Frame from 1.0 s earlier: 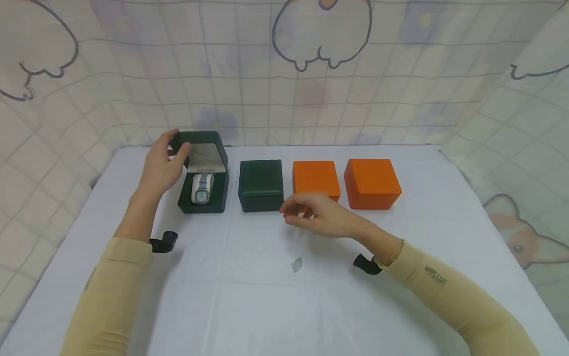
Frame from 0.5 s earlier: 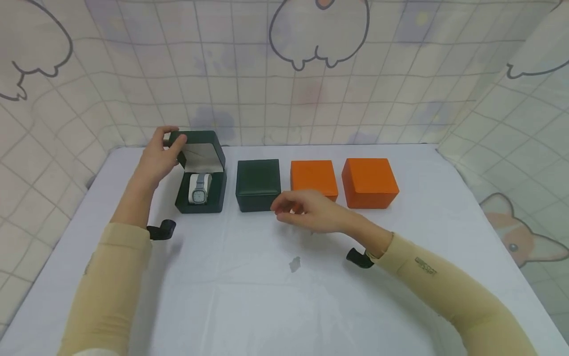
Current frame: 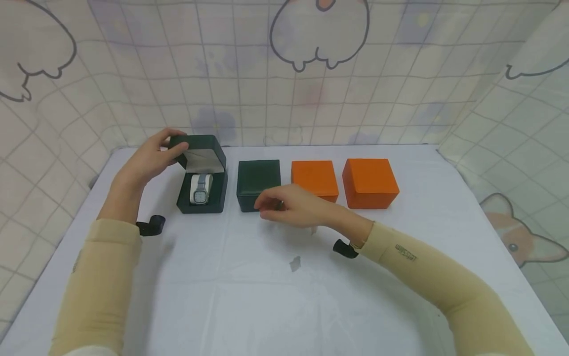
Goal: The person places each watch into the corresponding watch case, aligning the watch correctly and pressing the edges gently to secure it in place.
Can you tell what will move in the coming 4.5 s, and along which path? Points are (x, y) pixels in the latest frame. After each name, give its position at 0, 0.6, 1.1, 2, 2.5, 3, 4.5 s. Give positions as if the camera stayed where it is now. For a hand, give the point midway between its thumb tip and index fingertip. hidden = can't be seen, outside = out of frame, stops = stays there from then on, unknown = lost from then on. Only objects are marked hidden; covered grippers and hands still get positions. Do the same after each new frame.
left hand: (191, 141) (190, 146) (189, 148) (188, 152) (188, 157) (187, 163) (186, 176)
right hand: (259, 212) (245, 193) (230, 162) (213, 156) (209, 160) (208, 166) (204, 179)

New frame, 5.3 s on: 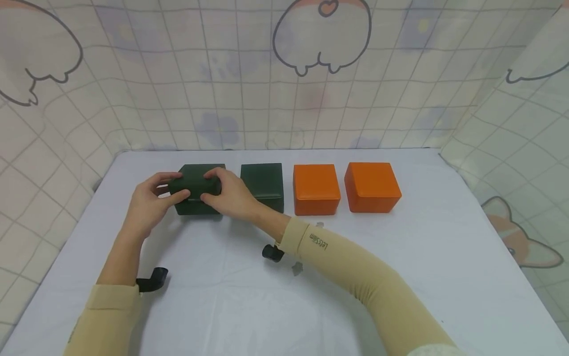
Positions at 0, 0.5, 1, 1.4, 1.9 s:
left hand: (189, 182) (187, 184) (190, 189) (194, 193) (195, 192)
right hand: (207, 185) (205, 188) (204, 191) (204, 196) (206, 204)

